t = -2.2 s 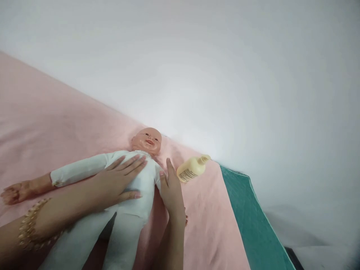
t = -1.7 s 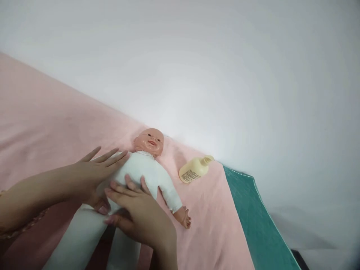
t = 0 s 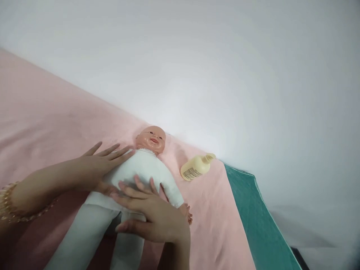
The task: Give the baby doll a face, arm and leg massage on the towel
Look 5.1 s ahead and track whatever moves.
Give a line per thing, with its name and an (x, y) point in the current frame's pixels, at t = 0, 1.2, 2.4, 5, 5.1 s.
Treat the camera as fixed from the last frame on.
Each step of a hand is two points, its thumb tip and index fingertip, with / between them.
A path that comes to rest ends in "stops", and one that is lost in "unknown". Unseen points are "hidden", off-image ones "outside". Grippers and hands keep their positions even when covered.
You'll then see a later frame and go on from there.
left hand: (118, 186)/(132, 153) (129, 214)/(153, 187) (108, 194)/(129, 151) unknown
right hand: (112, 228)/(111, 189) (152, 186)/(164, 166) (139, 174)/(154, 158) (184, 201)/(185, 180) (196, 203)/(195, 185)

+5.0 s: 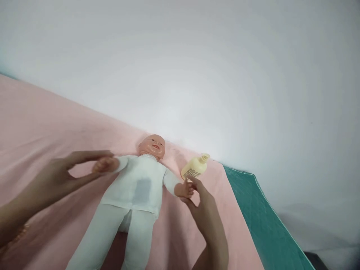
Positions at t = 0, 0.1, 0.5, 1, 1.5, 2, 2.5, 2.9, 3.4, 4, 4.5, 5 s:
right hand: (184, 196)/(184, 178) (195, 198)/(194, 182) (195, 207)/(194, 203) (184, 193)/(185, 182) (140, 207)/(139, 190) (192, 196)/(190, 185) (194, 204)/(193, 201) (184, 194)/(184, 183) (140, 203)/(138, 183) (159, 197)/(156, 178) (192, 207)/(195, 202) (191, 200)/(193, 187)

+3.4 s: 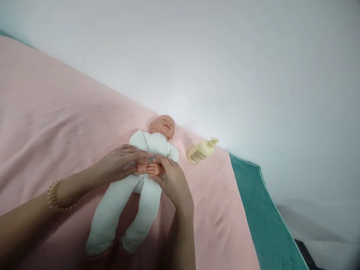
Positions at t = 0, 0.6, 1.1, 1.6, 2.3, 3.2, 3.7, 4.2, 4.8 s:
left hand: (139, 162)/(150, 157) (132, 154)/(137, 145) unknown
right hand: (152, 173)/(150, 157) (168, 171)/(167, 154) (196, 184)/(199, 181) (197, 177)/(199, 167) (149, 175)/(149, 159) (197, 182)/(197, 179) (194, 166)/(195, 157) (150, 171)/(149, 157) (178, 166)/(176, 155)

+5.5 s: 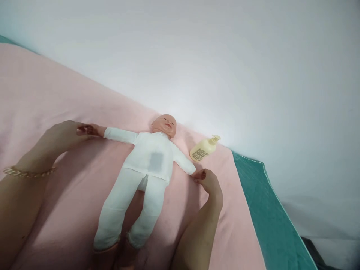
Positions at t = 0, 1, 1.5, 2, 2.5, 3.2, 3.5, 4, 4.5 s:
left hand: (102, 135)/(93, 134) (141, 160)/(150, 154) (119, 136)/(119, 127) (98, 138)/(88, 141) (107, 130)/(102, 119) (140, 162)/(151, 148) (138, 160)/(148, 149) (100, 125)/(93, 116) (101, 131)/(93, 128)
right hand: (196, 180)/(198, 176) (161, 167)/(154, 156) (185, 166)/(182, 152) (198, 181)/(199, 179) (196, 172)/(196, 163) (153, 171)/(151, 154) (158, 170)/(154, 153) (203, 172)/(202, 165) (200, 180)/(198, 171)

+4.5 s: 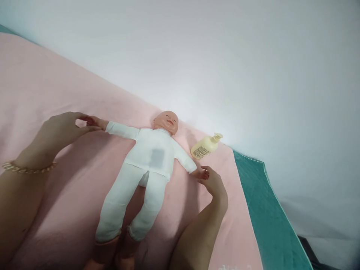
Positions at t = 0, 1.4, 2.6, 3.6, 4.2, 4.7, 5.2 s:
left hand: (102, 126)/(94, 122) (150, 112)/(148, 118) (117, 138)/(113, 126) (151, 117)/(147, 122) (128, 127)/(115, 115) unknown
right hand: (200, 178)/(199, 168) (185, 130)/(187, 129) (192, 171)/(197, 163) (189, 132)/(184, 133) (186, 151)/(190, 143) (172, 184)/(184, 174) (197, 146)/(197, 142)

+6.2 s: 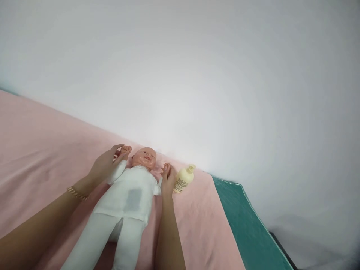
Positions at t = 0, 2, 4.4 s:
right hand: (164, 166)/(165, 164) (165, 163)/(166, 163) (178, 208)/(181, 203)

